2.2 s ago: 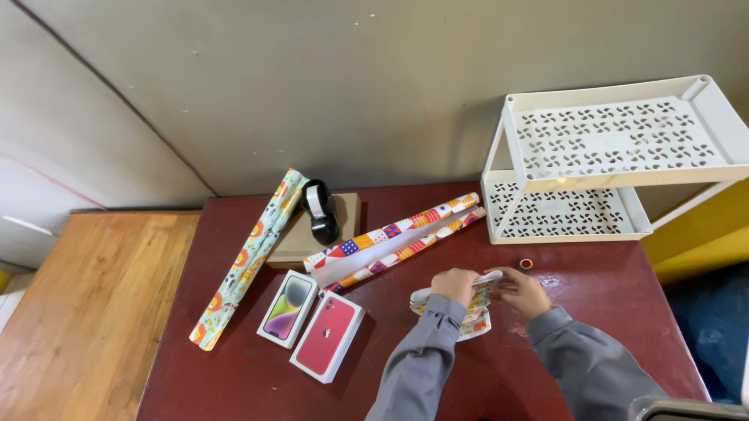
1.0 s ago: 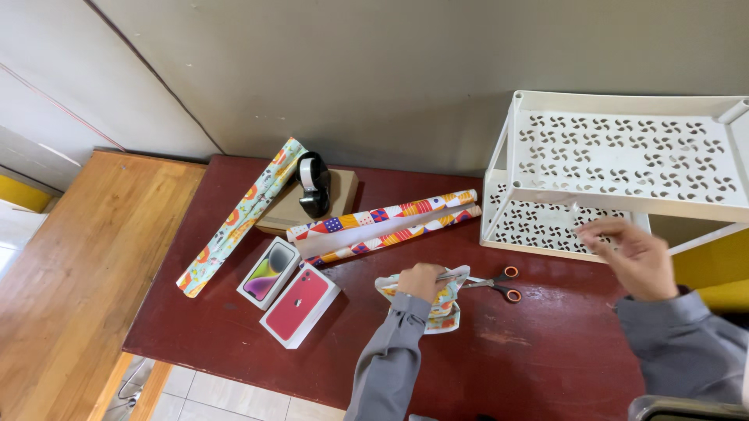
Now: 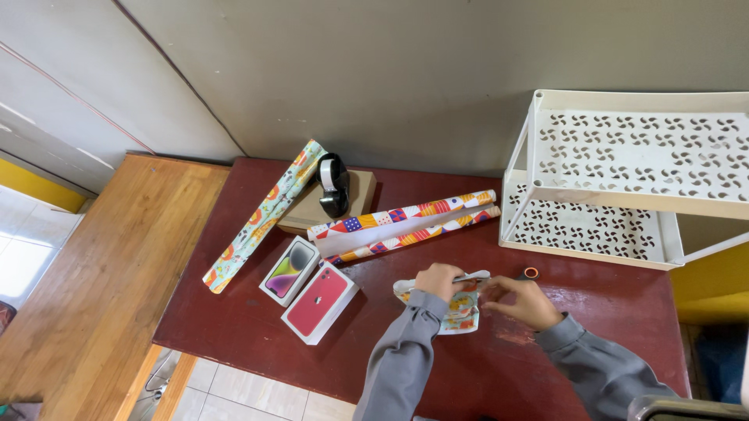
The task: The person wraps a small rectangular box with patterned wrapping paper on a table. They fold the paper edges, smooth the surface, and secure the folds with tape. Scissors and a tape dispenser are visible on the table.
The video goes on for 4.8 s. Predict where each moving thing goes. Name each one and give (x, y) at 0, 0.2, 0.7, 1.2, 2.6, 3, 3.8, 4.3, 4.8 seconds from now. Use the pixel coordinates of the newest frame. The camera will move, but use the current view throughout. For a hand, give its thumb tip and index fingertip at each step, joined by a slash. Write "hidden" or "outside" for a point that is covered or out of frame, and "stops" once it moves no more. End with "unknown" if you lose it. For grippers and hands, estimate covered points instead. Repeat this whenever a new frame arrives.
box wrapped in mint animal-print paper: (459, 306) (459, 304) (459, 305) (459, 306) (460, 304) (460, 304) (459, 305) (458, 309) (444, 299)
left hand: (467, 284)/(465, 277) (469, 283)/(464, 278) (467, 281)/(463, 276) (465, 281)/(464, 277) (467, 283)/(465, 276) (467, 284)/(466, 276) (480, 291)/(466, 283) (478, 287)/(474, 285) (429, 288)/(405, 246)
right hand: (487, 309)/(482, 285) (488, 305)/(486, 264) (487, 296)/(488, 264) (486, 293)/(486, 261) (487, 290)/(487, 256) (480, 286)/(491, 252) (477, 293)/(474, 276) (481, 298)/(474, 274) (485, 285)/(480, 267)

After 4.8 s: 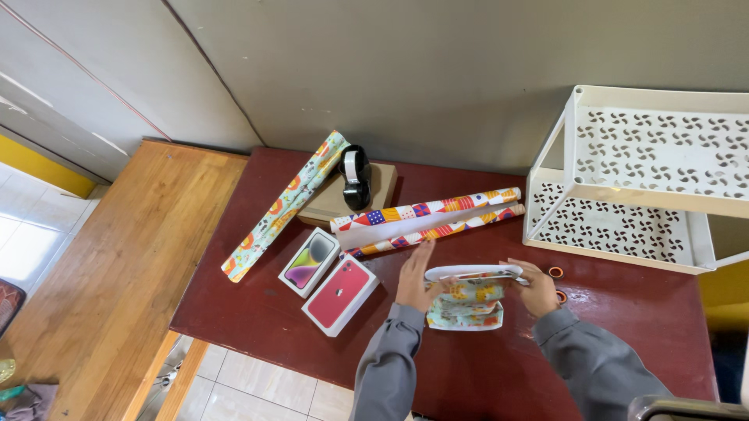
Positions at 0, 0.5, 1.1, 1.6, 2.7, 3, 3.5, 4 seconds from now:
box wrapped in mint animal-print paper: (469, 296) (466, 295) (468, 296) (466, 292) (468, 292) (469, 289) (482, 296) (525, 328)
left hand: (458, 284)/(432, 241) (443, 288)/(436, 267) (442, 281)/(440, 284) (441, 282)/(442, 285) (447, 294)/(442, 266) (454, 302)/(436, 262) (470, 318)/(449, 289) (476, 322)/(465, 313)
right hand: (509, 284)/(504, 265) (492, 297)/(494, 266) (480, 306)/(495, 280) (509, 300)/(501, 275) (505, 282)/(512, 263) (471, 308)/(497, 271) (461, 326)/(526, 292) (532, 367)/(520, 294)

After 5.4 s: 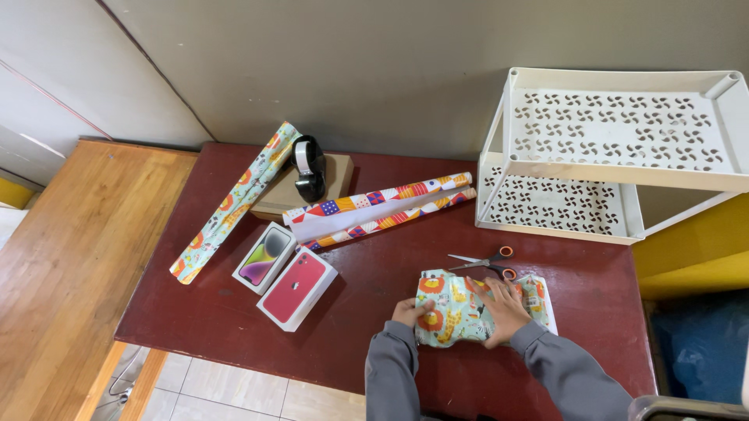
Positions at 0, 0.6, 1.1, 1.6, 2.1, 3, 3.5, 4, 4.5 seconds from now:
box wrapped in mint animal-print paper: (482, 309) (482, 307) (479, 311) (467, 311) (475, 315) (476, 312) (474, 308) (472, 308) (480, 305)
left hand: (433, 301)/(434, 302) (431, 280)/(433, 282) (432, 281)/(439, 286) (433, 299)/(441, 303) (427, 308)/(433, 313) (424, 318)/(425, 317) (412, 304)/(401, 295) (452, 339)/(448, 333) (460, 340)/(450, 333)
right hand: (486, 344)/(469, 276) (485, 345)/(467, 276) (481, 347)/(463, 277) (468, 346)/(453, 275) (477, 349)/(463, 278) (485, 335)/(470, 284) (479, 335)/(473, 283) (473, 341)/(466, 282) (488, 339)/(469, 282)

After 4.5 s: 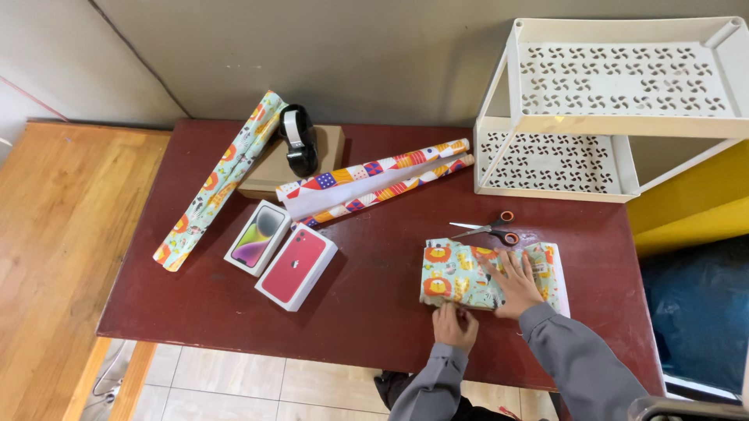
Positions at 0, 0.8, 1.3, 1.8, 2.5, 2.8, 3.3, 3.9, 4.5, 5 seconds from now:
left hand: (469, 312)/(459, 307) (442, 307)/(424, 292) (479, 318)/(472, 310) (485, 319)/(480, 302) (508, 331)/(469, 301) (497, 331)/(462, 297) (471, 327)/(463, 304) (443, 305)/(433, 295) (438, 298)/(431, 288) (429, 295)/(424, 281)

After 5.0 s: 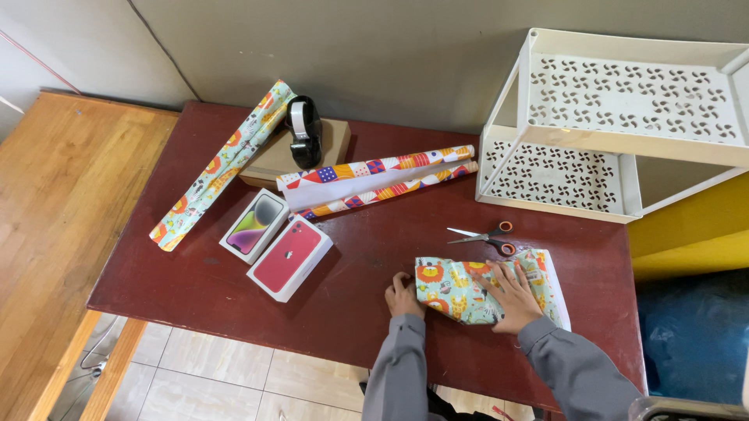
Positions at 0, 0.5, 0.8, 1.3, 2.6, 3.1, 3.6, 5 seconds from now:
left hand: (423, 297)/(419, 283) (476, 332)/(452, 311) (491, 332)/(471, 298) (447, 291)/(453, 289) (456, 306)/(458, 320) (428, 288)/(431, 294) (399, 283)/(404, 283) (480, 306)/(469, 296)
right hand: (495, 327)/(470, 269) (494, 326)/(470, 268) (491, 327)/(469, 268) (479, 329)/(468, 267) (463, 329)/(470, 268) (461, 327)/(468, 267) (463, 312)/(474, 265) (462, 287)/(450, 267)

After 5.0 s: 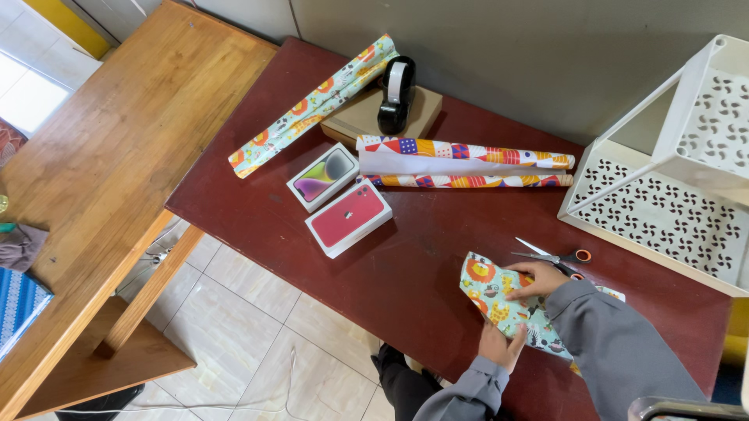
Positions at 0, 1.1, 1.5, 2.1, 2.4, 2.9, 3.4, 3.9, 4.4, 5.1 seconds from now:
left hand: (525, 327)/(514, 310) (529, 328)/(511, 304) (521, 331)/(507, 305) (467, 295)/(461, 275) (469, 294)/(480, 283) (473, 319)/(477, 297) (453, 288)/(469, 288) (511, 300)/(494, 290) (506, 296)/(493, 297) (488, 296)/(483, 303)
right hand: (509, 299)/(502, 273) (490, 295)/(491, 271) (507, 258)/(508, 272) (507, 262)/(507, 277) (500, 264)/(508, 282) (499, 263)/(510, 282) (497, 271)/(512, 288) (501, 268)/(513, 284) (498, 266)/(510, 285) (494, 265)/(508, 283)

